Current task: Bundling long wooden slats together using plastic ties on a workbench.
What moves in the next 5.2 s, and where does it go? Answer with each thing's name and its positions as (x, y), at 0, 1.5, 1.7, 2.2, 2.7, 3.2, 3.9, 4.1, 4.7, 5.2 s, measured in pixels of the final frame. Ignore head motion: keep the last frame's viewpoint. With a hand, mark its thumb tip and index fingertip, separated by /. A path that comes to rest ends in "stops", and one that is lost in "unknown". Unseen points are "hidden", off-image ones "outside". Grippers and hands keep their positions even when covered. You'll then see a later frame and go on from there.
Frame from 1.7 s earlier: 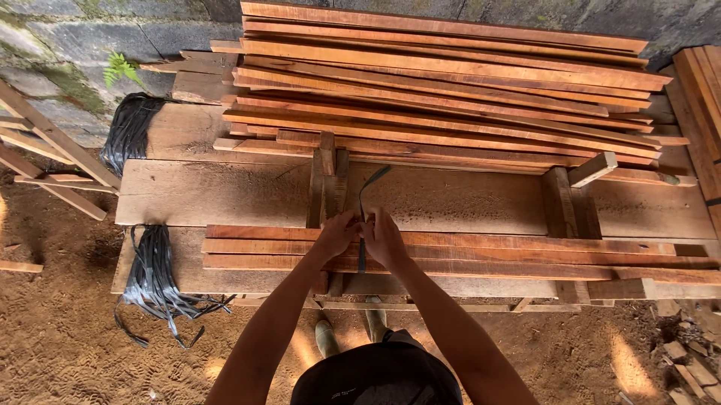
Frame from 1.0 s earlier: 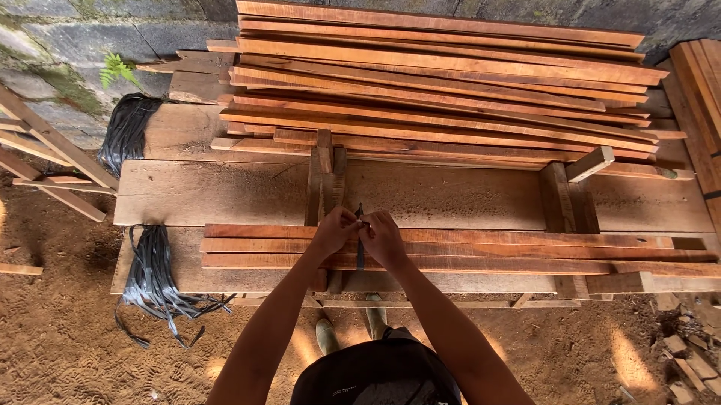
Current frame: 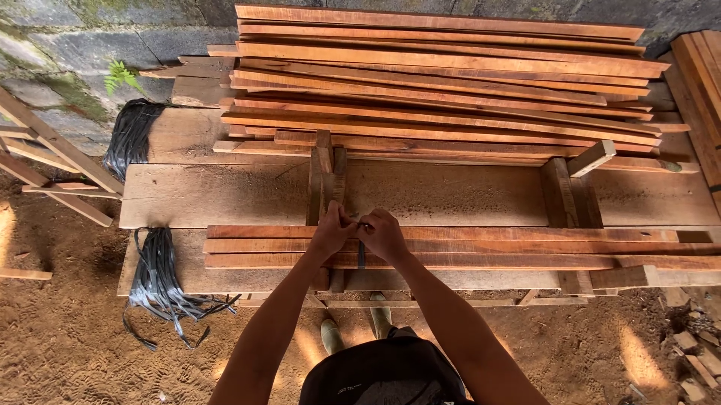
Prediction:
left hand: (355, 227)/(343, 218) (356, 229)/(351, 232) (356, 230)/(352, 231) (357, 239)/(350, 236) (358, 235)/(350, 233) (355, 223)/(352, 227) (357, 221)/(351, 227) (358, 221)/(353, 226) (355, 233)/(352, 234) (359, 226)/(355, 238)
right hand: (362, 228)/(361, 225) (358, 224)/(364, 229) (363, 224)/(366, 218) (364, 219)/(368, 215) (369, 210)/(369, 201) (368, 197)/(365, 196) (366, 192)/(358, 201) (364, 190)/(365, 199) (363, 188)/(362, 196) (366, 190)/(366, 204)

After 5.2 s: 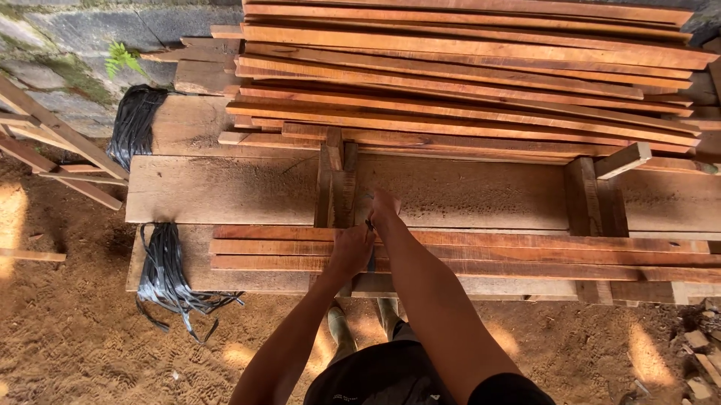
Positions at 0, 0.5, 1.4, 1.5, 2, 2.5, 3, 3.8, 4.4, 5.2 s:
black plastic tie: hidden hidden hidden hidden hidden hidden hidden (161, 241) (105, 283) (307, 344)
left hand: (372, 230)/(367, 241) (346, 228)/(348, 229) (311, 243)/(308, 229) (312, 243)/(309, 229) (308, 270)/(299, 242) (287, 288)/(294, 255) (251, 295)/(266, 273) (163, 244)/(165, 231) (111, 275)/(111, 267) (292, 350)/(293, 317)
right hand: (379, 187)/(378, 201) (380, 202)/(383, 212) (382, 237)/(390, 236) (380, 237)/(389, 234) (378, 250)/(394, 225) (315, 246)/(331, 235) (312, 252)/(325, 252) (306, 256)/(319, 254) (306, 258)/(321, 252) (311, 347)/(299, 347)

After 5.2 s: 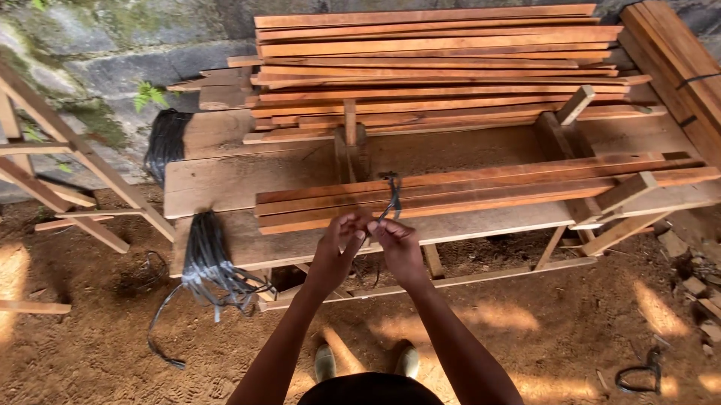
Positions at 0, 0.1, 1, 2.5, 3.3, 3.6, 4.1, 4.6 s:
black plastic tie: (372, 228) (391, 226) (491, 206) (528, 114) (615, 141) (614, 128) (576, 137) (581, 150)
left hand: (361, 233)/(355, 216) (383, 242)/(380, 222) (461, 207)/(457, 205) (453, 112)/(445, 115) (577, 143)/(573, 144) (549, 140)/(549, 137) (526, 169)/(515, 168) (542, 166)/(535, 161)
right hand: (376, 227)/(366, 229) (397, 219)/(388, 219) (523, 201)/(526, 195) (611, 117)/(606, 117) (597, 146)/(590, 131) (621, 123)/(614, 119) (571, 139)/(566, 139) (561, 155)/(556, 155)

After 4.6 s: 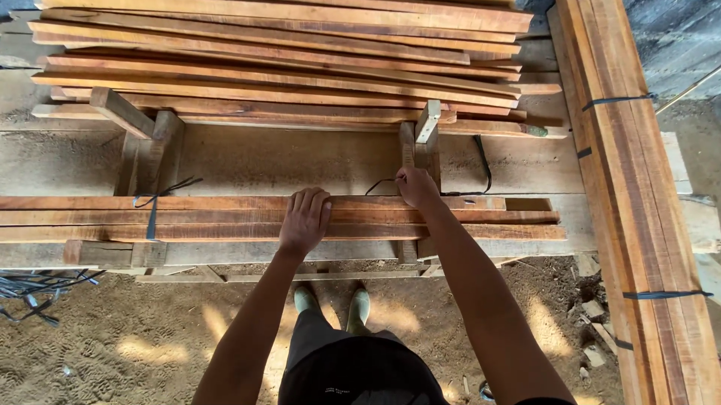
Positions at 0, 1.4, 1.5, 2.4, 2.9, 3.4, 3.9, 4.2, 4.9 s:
black plastic tie: (406, 182) (405, 190) (406, 189) (370, 247) (382, 262) (403, 250) (385, 231) (383, 220) (390, 209)
left hand: (330, 204)/(328, 195) (385, 241)/(363, 230) (384, 239)/(361, 230) (363, 267)/(360, 263) (381, 296)/(380, 293) (391, 292)/(391, 288) (373, 234)/(379, 218) (377, 199)/(380, 188) (390, 189)/(383, 184)
right hand: (399, 181)/(398, 179) (392, 189)/(391, 189) (393, 191)/(392, 191) (404, 189)/(417, 191) (399, 229)/(397, 224) (407, 229)/(394, 232) (395, 209)/(398, 203) (398, 190)/(400, 200) (412, 180)/(401, 181)

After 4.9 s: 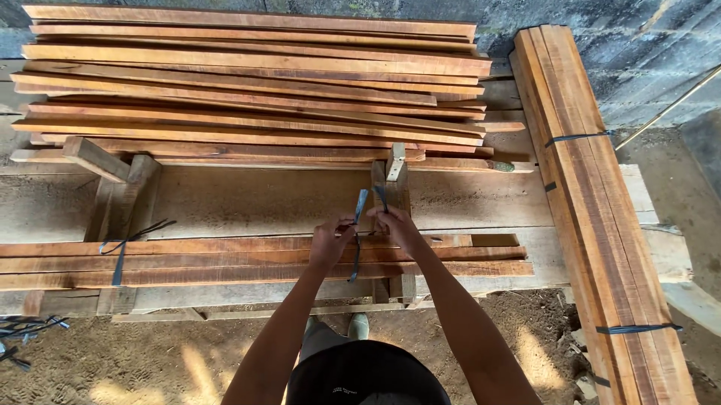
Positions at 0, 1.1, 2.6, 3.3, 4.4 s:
black plastic tie: (357, 243) (357, 227) (358, 242) (356, 237) (365, 235)
left hand: (356, 224)/(349, 219) (358, 227)/(358, 221) (361, 230)/(358, 248) (354, 220)/(351, 228) (354, 224)/(352, 233)
right hand: (379, 214)/(368, 214) (367, 227)/(365, 220) (365, 223)/(363, 224) (361, 239)/(363, 236) (367, 212)/(369, 213)

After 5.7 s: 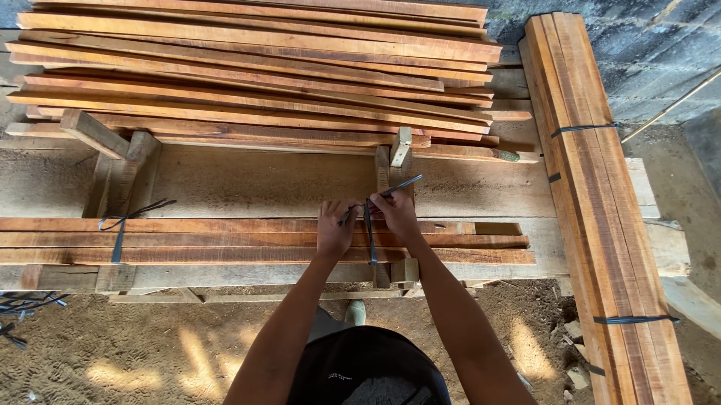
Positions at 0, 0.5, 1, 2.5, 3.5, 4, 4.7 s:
left hand: (358, 206)/(360, 205) (354, 204)/(356, 207) (361, 209)/(362, 203) (344, 199)/(366, 206) (354, 214)/(356, 243) (352, 214)/(364, 213) (348, 207)/(361, 219)
right hand: (374, 196)/(376, 197) (378, 189)/(379, 193) (374, 209)/(374, 206) (369, 180)/(368, 188) (366, 172)/(368, 184) stops

